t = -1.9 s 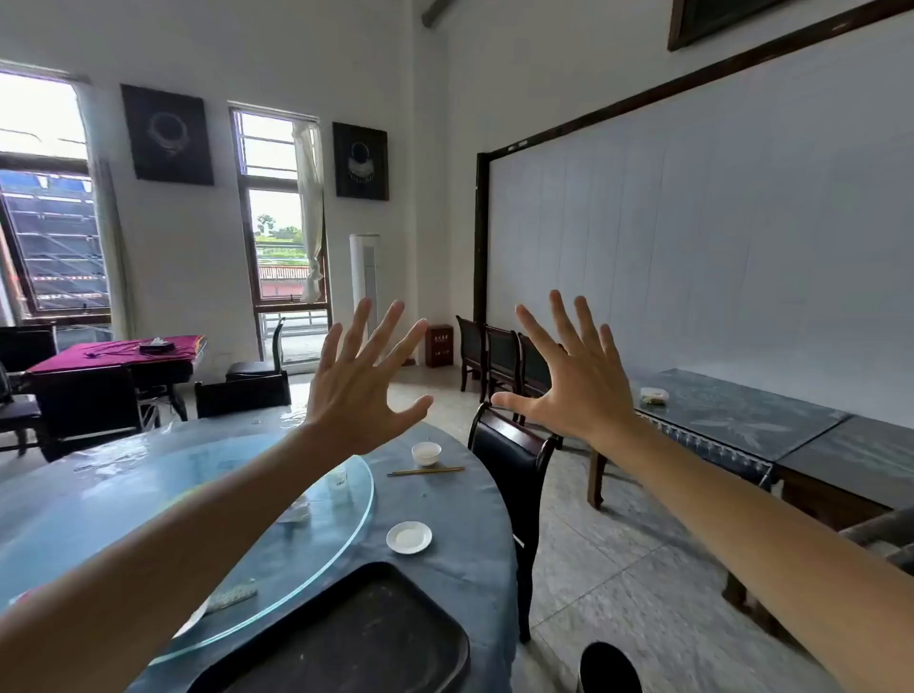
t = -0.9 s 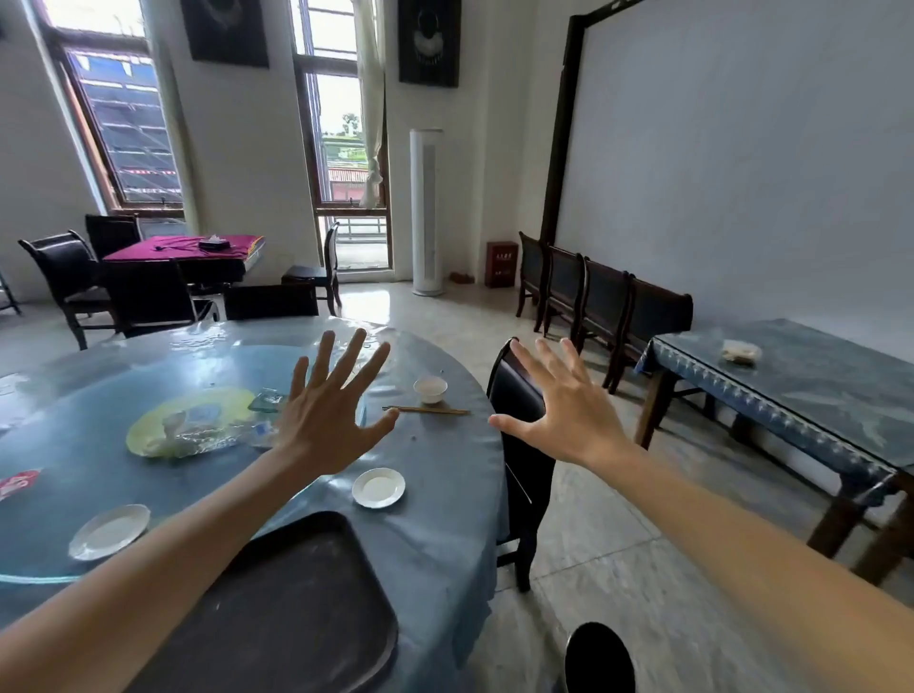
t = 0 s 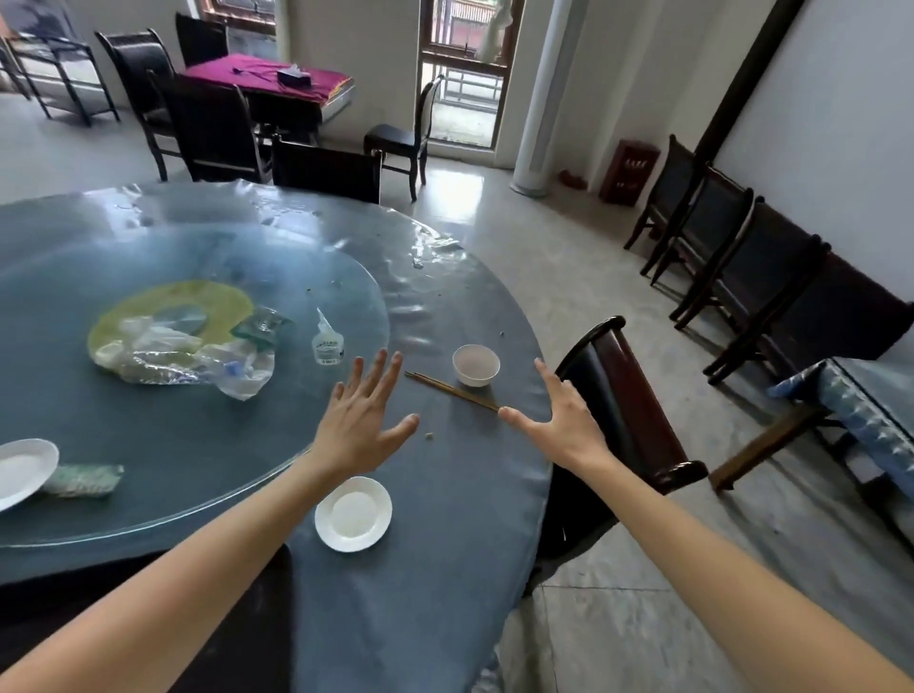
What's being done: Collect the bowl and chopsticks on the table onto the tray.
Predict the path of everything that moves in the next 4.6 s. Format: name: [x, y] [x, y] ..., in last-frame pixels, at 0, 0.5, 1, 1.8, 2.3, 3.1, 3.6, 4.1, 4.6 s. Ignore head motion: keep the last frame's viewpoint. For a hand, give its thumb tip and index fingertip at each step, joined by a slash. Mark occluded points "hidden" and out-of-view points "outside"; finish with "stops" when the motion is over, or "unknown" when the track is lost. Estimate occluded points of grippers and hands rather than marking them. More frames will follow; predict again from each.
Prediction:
small white bowl: [476, 366] [476, 366] [475, 365] [487, 362] [413, 438] outside outside hidden hidden
pair of wooden chopsticks: [456, 391] [456, 391] [463, 397] [443, 410] [360, 591] outside hidden hidden hidden
left hand: [415, 414]/[392, 349] [440, 382]/[436, 387] [451, 380]/[436, 392] [435, 374]/[442, 382] [325, 529]/[343, 520] outside unknown
right hand: [500, 410]/[537, 359] [508, 367]/[514, 368] [491, 369]/[488, 369] [505, 366]/[501, 363] [440, 440]/[425, 437] outside outside unknown

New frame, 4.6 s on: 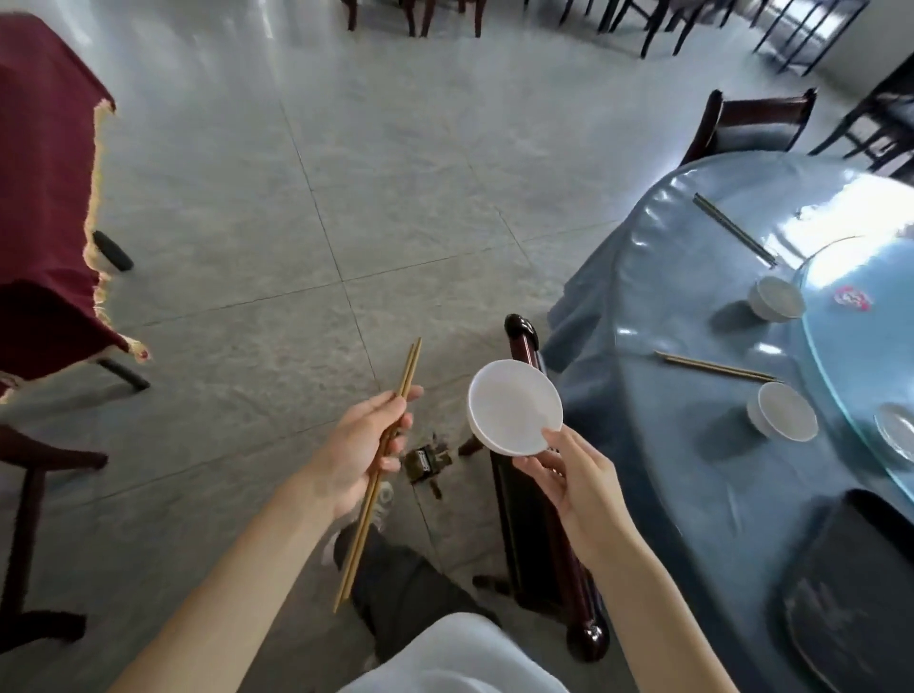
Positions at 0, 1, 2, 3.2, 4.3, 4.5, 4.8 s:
small white bowl: [514, 409] [546, 213] [781, 357] [785, 418] [809, 291] [792, 295] [784, 299]
small white bowl: [783, 412] [783, 412] [783, 412] [783, 412] [802, 288] [786, 292] hidden
pair of wooden chopsticks: [378, 473] [445, 192] [691, 280] [762, 383] [764, 223] [745, 221] [742, 218]
pair of wooden chopsticks: [715, 367] [715, 367] [715, 367] [765, 389] [770, 224] [747, 222] hidden
left hand: [405, 404]/[426, 398] [486, 176]/[491, 179] [727, 293]/[733, 293] [737, 369]/[738, 369] [774, 228]/[768, 227] [752, 230]/[751, 235] [753, 228]/[755, 232]
right hand: [545, 431]/[536, 418] [552, 229]/[555, 226] [754, 369]/[754, 358] [771, 416]/[771, 424] [799, 293]/[809, 297] [783, 296]/[789, 301] [779, 298]/[787, 309]

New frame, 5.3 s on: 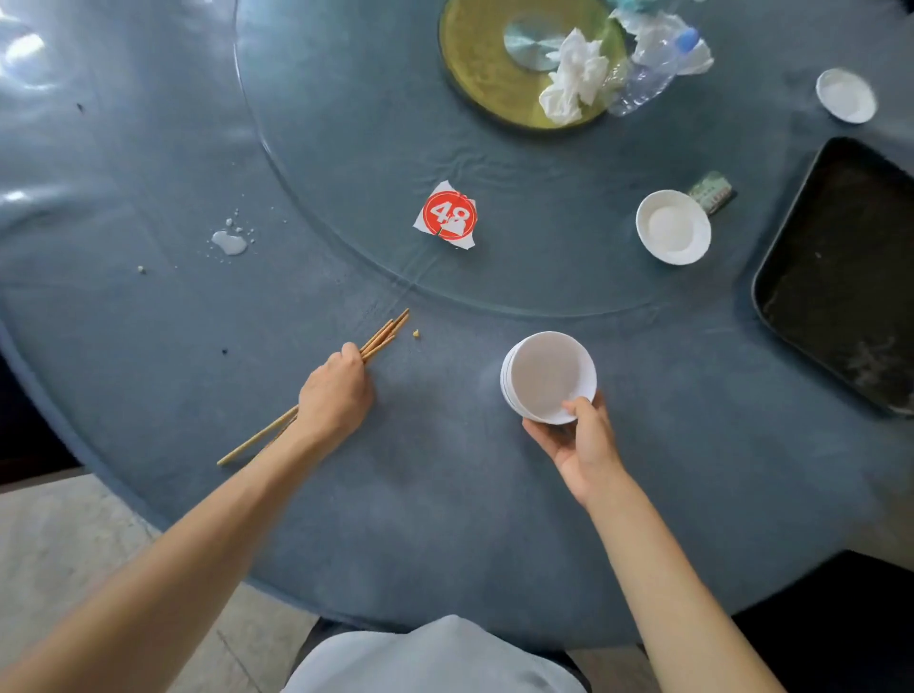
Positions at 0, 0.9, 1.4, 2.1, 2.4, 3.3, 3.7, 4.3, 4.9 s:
small white bowl: [551, 377] outside outside outside outside outside outside [867, 284] [852, 287]
pair of wooden chopsticks: [326, 389] outside outside outside outside outside outside outside outside
left hand: [354, 370]/[352, 373] outside outside outside outside outside outside [898, 346]/outside outside
right hand: [561, 406]/[568, 380] outside outside outside outside outside outside [883, 287]/[842, 266] outside/[911, 228]

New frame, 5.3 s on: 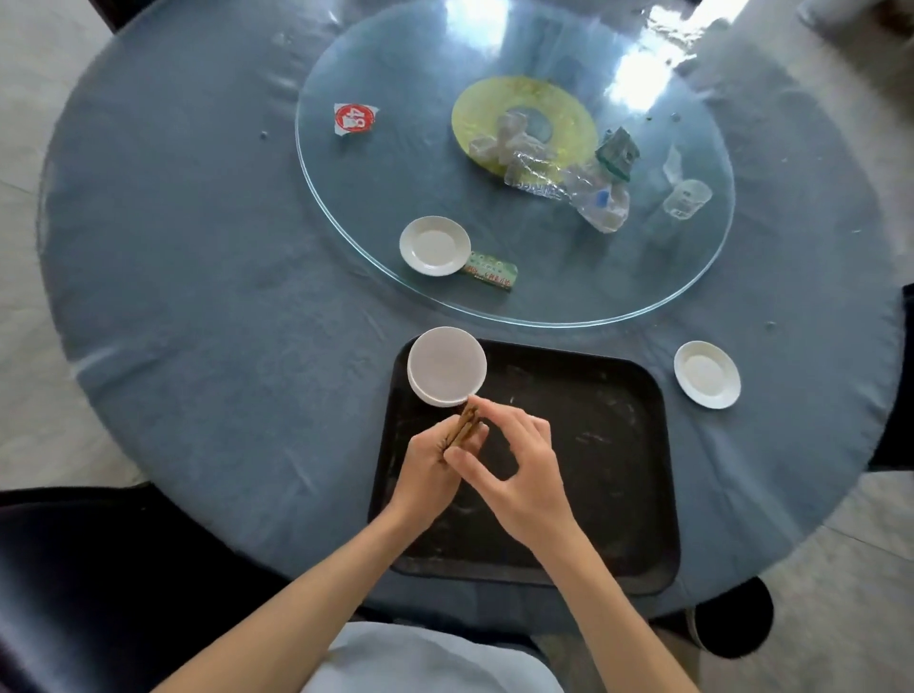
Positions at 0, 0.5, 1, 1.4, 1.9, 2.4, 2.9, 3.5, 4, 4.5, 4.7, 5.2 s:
pair of wooden chopsticks: [461, 430] [489, 468] [491, 447] [493, 451] [489, 460] stops
small white plate: [434, 246] [434, 246] [434, 246] [434, 246] [434, 246] [434, 246] [438, 246] [580, 279] [722, 364] [715, 375] [716, 376] [678, 394]
small white plate: [707, 374] [707, 374] [707, 374] [707, 374] [707, 374] [707, 374] [707, 374] [707, 374] [708, 377] [709, 379] [709, 380] [671, 398]
left hand: [482, 427]/[493, 445] [512, 460]/[523, 463] [495, 450]/[489, 441] [489, 446]/[479, 431] [444, 428]/[451, 419] [386, 234]/[387, 233] [399, 246]/[406, 241] [540, 272]/[541, 258] [688, 356]/[703, 348] [683, 369]/[684, 363] [683, 372]/[689, 368] [645, 393]/[646, 378]
right hand: [451, 446]/[466, 396] [486, 425]/[490, 424] [487, 399]/[494, 395] [493, 432]/[504, 417] [517, 406]/[517, 399] [498, 257]/[490, 259] [472, 261]/[471, 256] [617, 296]/[621, 295] [748, 389]/[749, 387] [744, 398]/[747, 391] [743, 401]/[747, 392] [708, 423]/[701, 404]

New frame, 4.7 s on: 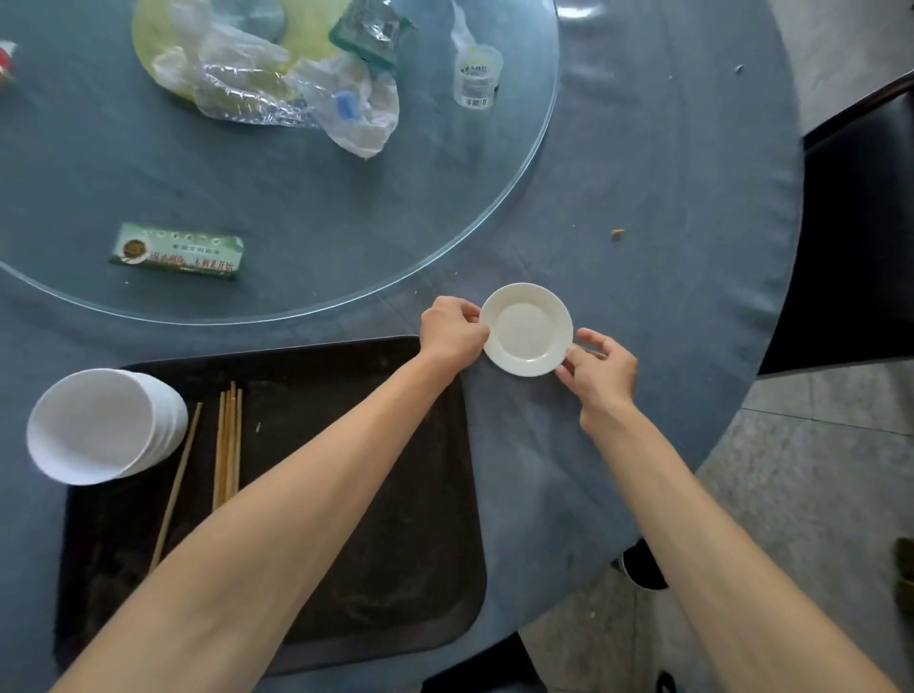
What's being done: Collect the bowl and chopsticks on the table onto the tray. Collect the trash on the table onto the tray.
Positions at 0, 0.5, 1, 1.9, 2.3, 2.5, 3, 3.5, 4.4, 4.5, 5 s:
small white plate: [526, 329] [431, 384] [162, 536] [110, 558] [159, 560] [164, 558] [152, 567] [152, 578] stops
small white plate: [526, 333] [430, 390] [151, 549] [91, 575] [139, 578] [143, 576] [125, 590] hidden hidden hidden hidden
crumpled white tissue: [207, 46] [207, 46] [207, 46] [207, 46] [207, 46] [207, 46] [207, 46] [207, 46] [244, 64] [243, 63] [175, 14]
left hand: [477, 335]/[488, 326] [374, 400]/[372, 379] [72, 588]/[69, 567] [5, 614]/[7, 595] [48, 612]/[56, 582] [52, 613]/[62, 582] [23, 613]/[30, 643] [73, 264]/[93, 249] [240, 47]/[233, 40] [233, 40]/[228, 37] outside
right hand: [567, 352]/[576, 336] [480, 414]/[471, 388] [196, 537]/[191, 513] [139, 571]/[150, 541] [182, 575]/[193, 546] [193, 573]/[201, 545] [200, 565]/[186, 564] [283, 327]/[278, 329] [332, 56]/[334, 15] [340, 56]/[338, 13] [329, 43]/outside

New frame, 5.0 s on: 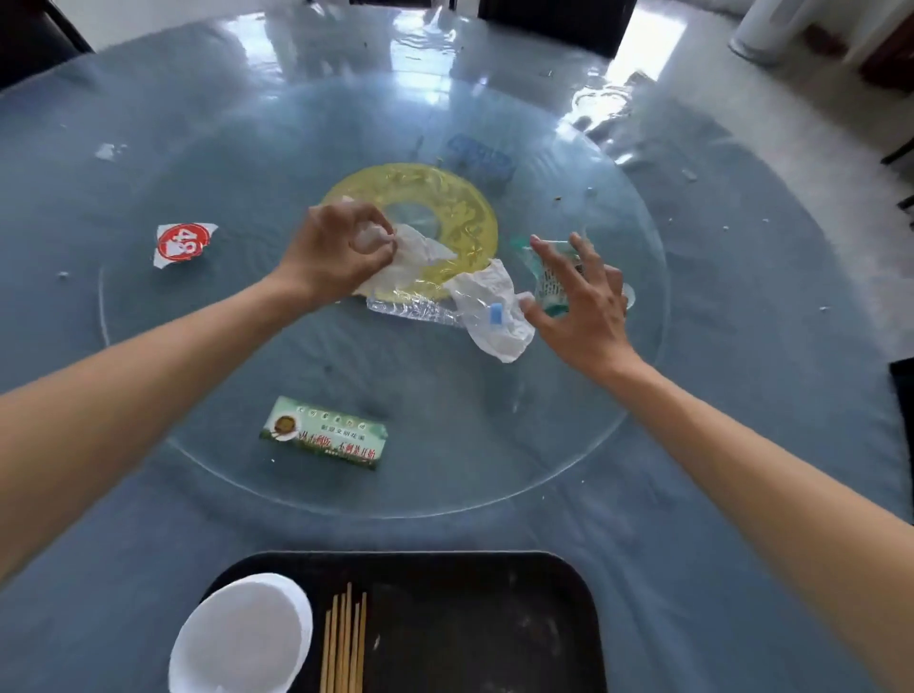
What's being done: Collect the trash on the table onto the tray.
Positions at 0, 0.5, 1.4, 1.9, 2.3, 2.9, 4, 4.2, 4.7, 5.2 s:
crumpled white tissue: [396, 261] [443, 627] [439, 638] stops
crumpled white tissue: [491, 310] [491, 310] [491, 310] [506, 313] [544, 278] [483, 501] [391, 690] stops
teal snack wrapper: [553, 274] [533, 601] [523, 652] stops
clear plastic cup with peeled lid: [627, 296] [627, 296] [627, 296] [589, 283] [603, 283] [612, 495] outside stops
crushed clear plastic bottle with blue cap: [426, 307] [426, 307] [426, 307] [426, 307] [426, 307] [426, 307] [426, 307] [426, 307] [441, 300] [454, 325]
left hand: [392, 244]/[385, 236] [430, 630]/[435, 599] [515, 314]/[507, 258] [507, 293]/[514, 277] [533, 252]/[542, 252] [474, 481]/[480, 471] [426, 604]/[434, 523] [427, 454]/[426, 386] [392, 282]/[359, 267] [395, 314]/[380, 299]
right hand: [523, 301]/[536, 241] [497, 661]/[526, 582] [604, 350]/[642, 293] [576, 280]/[581, 258] [602, 283]/[597, 282] [602, 510]/[594, 491] [472, 632]/[477, 595] [511, 506]/[514, 470] [504, 303]/[520, 283] [522, 338]/[531, 324]

